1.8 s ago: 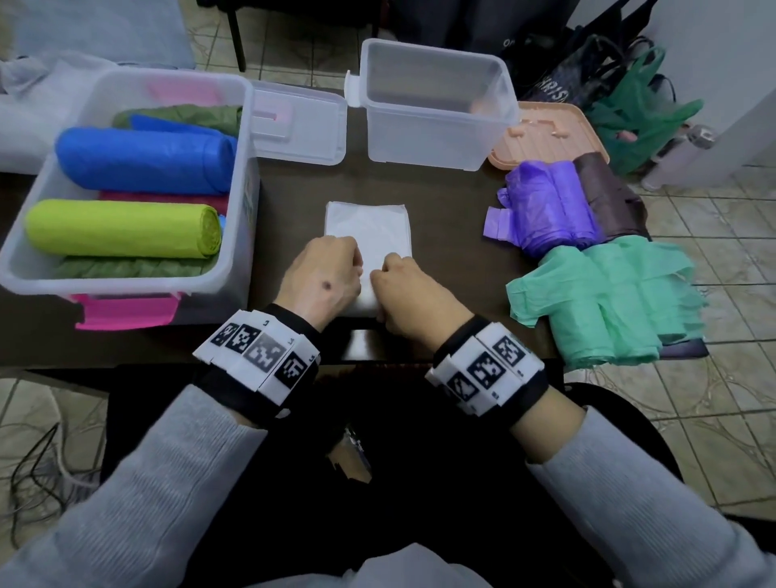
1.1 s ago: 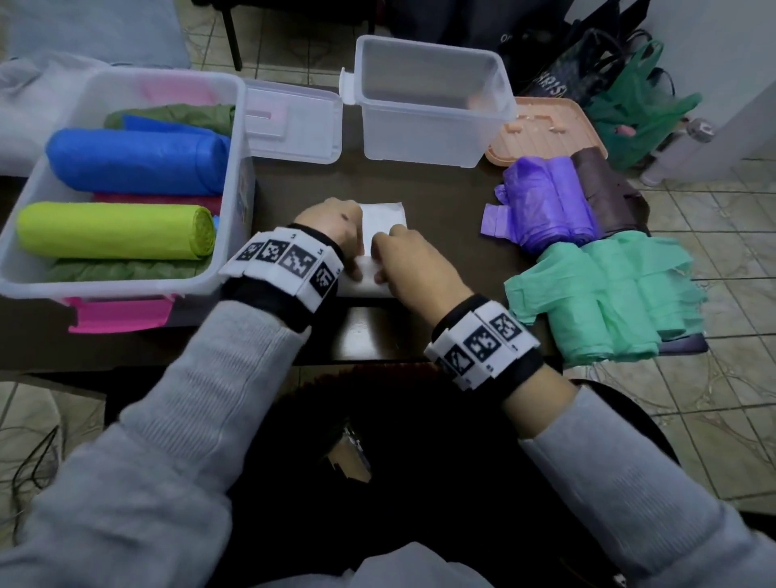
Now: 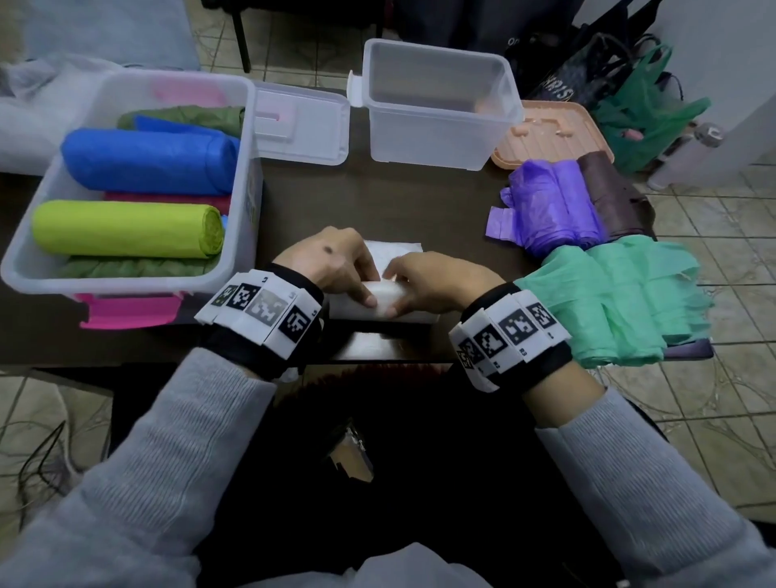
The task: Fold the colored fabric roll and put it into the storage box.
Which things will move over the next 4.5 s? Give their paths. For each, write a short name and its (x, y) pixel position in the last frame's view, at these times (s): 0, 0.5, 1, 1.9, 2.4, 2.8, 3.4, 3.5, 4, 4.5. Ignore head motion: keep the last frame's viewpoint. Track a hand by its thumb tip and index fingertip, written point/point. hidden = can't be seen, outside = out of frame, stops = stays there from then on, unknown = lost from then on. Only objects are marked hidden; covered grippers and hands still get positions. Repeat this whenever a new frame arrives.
white bag roll: (382, 296) (373, 281) (380, 266) (373, 269) (283, 146) (81, 160) (94, 180) (93, 178) (98, 182) (113, 185)
left hand: (375, 301)/(379, 281) (376, 268)/(368, 260) (370, 266)/(370, 251) (369, 264)/(370, 227) (35, 119)/(35, 92) (4, 190)/(67, 237) (20, 176)/(70, 245) (34, 178)/(86, 232) (37, 178)/(79, 211) (48, 183)/(75, 199)
right hand: (382, 312)/(384, 279) (384, 305)/(379, 269) (375, 301)/(376, 245) (363, 283)/(385, 263) (269, 140)/(290, 144) (87, 171)/(106, 123) (93, 181)/(125, 160) (96, 184)/(127, 163) (97, 176)/(129, 164) (96, 195)/(127, 135)

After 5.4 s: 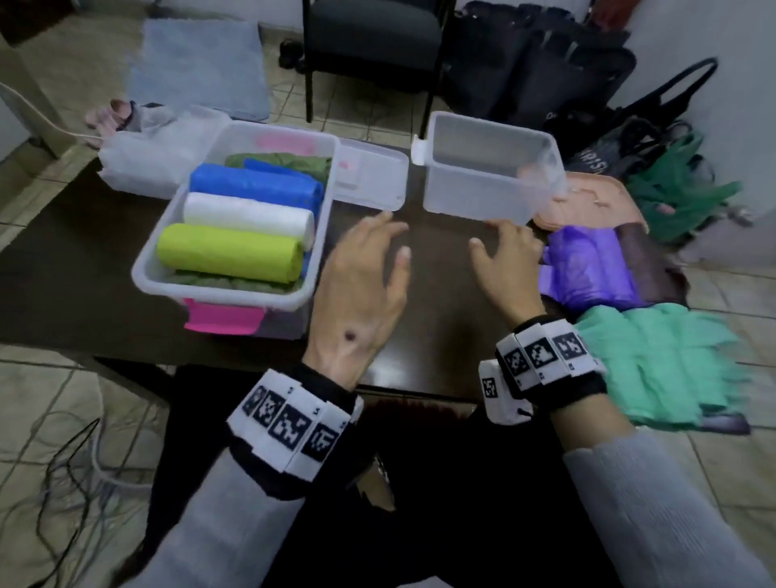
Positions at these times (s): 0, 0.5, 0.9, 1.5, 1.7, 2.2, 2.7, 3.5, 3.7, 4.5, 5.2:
mint green bag roll: (612, 358) (614, 344) (561, 350) (458, 306) (471, 308) (464, 305) (460, 316) (461, 339) (457, 338) (441, 344) (444, 342)
left hand: (409, 251)/(407, 225) (437, 320)/(413, 287) (434, 321)/(415, 287) (400, 317)/(392, 268) (426, 322)/(418, 255) (424, 316)/(454, 280) (400, 229)/(387, 246) (435, 204)/(423, 193) (406, 212)/(398, 179) (441, 300)/(434, 254) (441, 296)/(432, 246)
right hand: (479, 241)/(491, 222) (580, 340)/(628, 319) (538, 340)/(561, 313) (457, 265)/(457, 239) (510, 261)/(499, 258) (474, 322)/(461, 283) (468, 337)/(460, 292) (437, 357)/(423, 318) (435, 358)/(420, 318) (429, 368)/(416, 337) (419, 365)/(420, 321)

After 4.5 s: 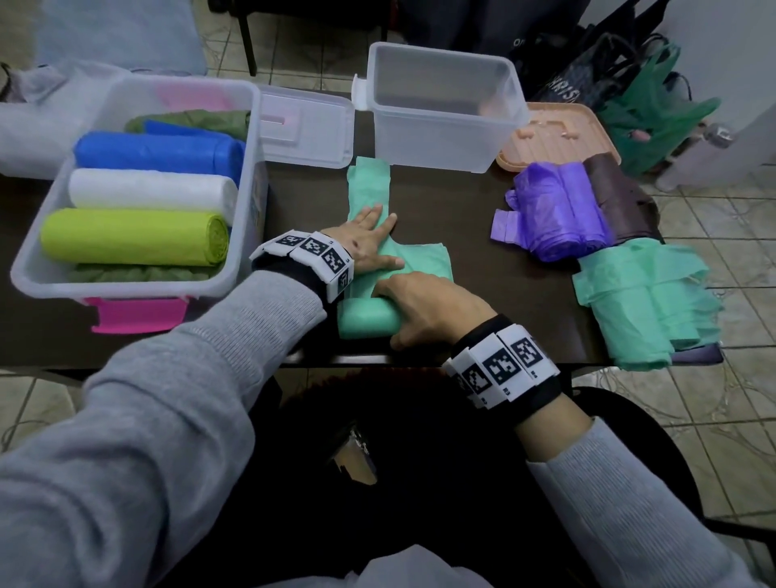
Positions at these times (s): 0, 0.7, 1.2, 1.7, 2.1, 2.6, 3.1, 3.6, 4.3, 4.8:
mint green bag roll: (388, 315) (389, 311) (384, 296) (386, 279) (392, 284) (394, 281) (386, 265) (388, 261) (388, 286) (403, 276)
left hand: (402, 262)/(391, 213) (401, 258)/(388, 203) (385, 255)/(380, 266) (371, 305)/(377, 255) (368, 308)/(379, 277) (370, 288)/(378, 258) (374, 252)/(379, 232) (368, 288)/(381, 237) (371, 299)/(380, 259) (378, 284)/(381, 244)
right hand: (391, 338)/(375, 306) (379, 336)/(379, 288) (381, 299)/(389, 285) (382, 261)/(395, 251) (393, 305)/(388, 263) (396, 282)/(388, 261) (389, 283)/(393, 244) (400, 268)/(395, 237) (386, 309)/(386, 270) (390, 267)/(392, 264)

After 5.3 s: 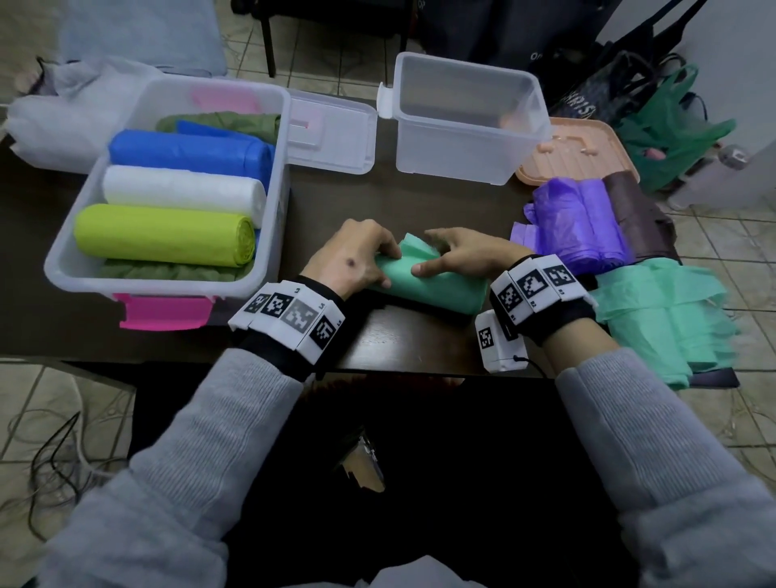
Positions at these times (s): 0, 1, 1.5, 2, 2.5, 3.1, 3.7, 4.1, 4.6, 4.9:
mint green bag roll: (424, 280) (363, 171) (167, 31) (171, 99) (176, 118) (173, 121) (191, 122) stops
left hand: (388, 284)/(398, 250) (331, 140)/(355, 127) (109, 63)/(120, 106) (126, 56)/(141, 108) (156, 113)/(139, 117) (150, 111)/(121, 102) (158, 198)/(150, 156) (167, 203)/(151, 162) (79, 169)/(43, 135) (57, 186)/(106, 215)
right hand: (410, 272)/(421, 242) (350, 210)/(371, 177) (160, 66)/(188, 43) (172, 127)/(198, 98) (149, 135)/(198, 106) (156, 127)/(175, 100) (179, 182)/(170, 145) (184, 189)/(170, 148) (271, 139)/(292, 120) (275, 158)/(245, 166)

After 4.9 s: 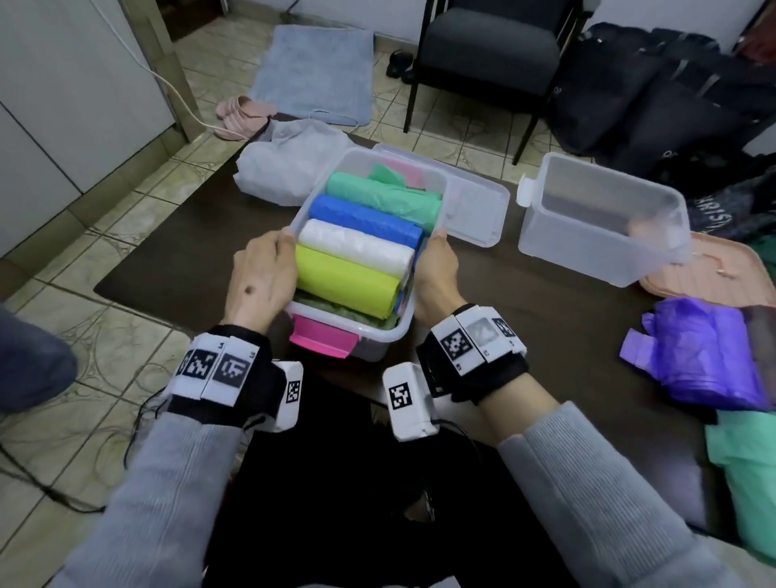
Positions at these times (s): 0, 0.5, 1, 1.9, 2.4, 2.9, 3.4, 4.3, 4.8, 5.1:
large storage box with pink latches: (360, 256) (348, 250) (343, 246) stops
small clear plastic box: (604, 221) (604, 221) (604, 221) (604, 227) (550, 272) (511, 271) stops
purple bag roll: (683, 352) (683, 352) (683, 352) (683, 352) (683, 352) (683, 352) (672, 341) (596, 366) (582, 396) (590, 409)
left hand: (283, 226)/(300, 249) (268, 222)/(287, 242) (497, 259)/(483, 222) (520, 372)/(496, 325) (508, 382)/(445, 327) (507, 383)/(443, 329) (527, 363)/(467, 326) (526, 366)/(468, 327) (528, 370)/(471, 328) (568, 396)/(567, 356)
right hand: (431, 230)/(403, 229) (422, 222)/(393, 225) (576, 229)/(586, 227) (660, 256)/(668, 256) (631, 311)/(637, 314) (577, 297)/(567, 296) (701, 351)/(732, 344) (610, 393)/(633, 352) (580, 426)/(613, 392) (599, 423)/(620, 374)

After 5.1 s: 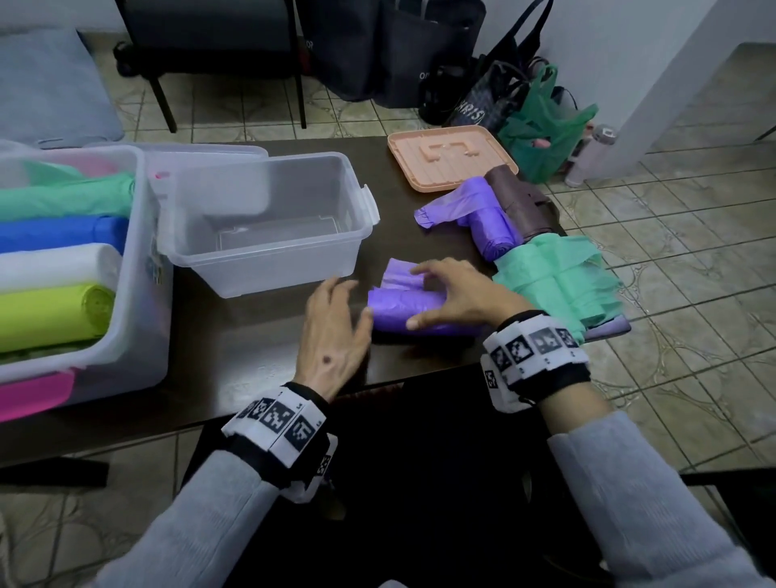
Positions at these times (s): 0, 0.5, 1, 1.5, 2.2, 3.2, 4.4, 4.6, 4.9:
purple bag roll: (418, 310) (437, 299) (440, 299) (438, 288) (431, 288) (426, 267) (432, 271) (431, 270) (420, 275)
left hand: (371, 310)/(358, 276) (395, 311)/(421, 274) (396, 312)/(424, 270) (392, 284)/(408, 259) (373, 302)/(407, 260) (373, 270)/(407, 231) (380, 275)/(397, 241) (386, 268)/(385, 238) (372, 273)/(340, 277)
right hand: (404, 318)/(411, 269) (436, 305)/(444, 261) (453, 297)/(444, 285) (458, 280)/(445, 265) (447, 288)/(442, 274) (439, 292)/(416, 233) (420, 295)/(413, 248) (419, 291)/(414, 246) (421, 296)/(416, 256)

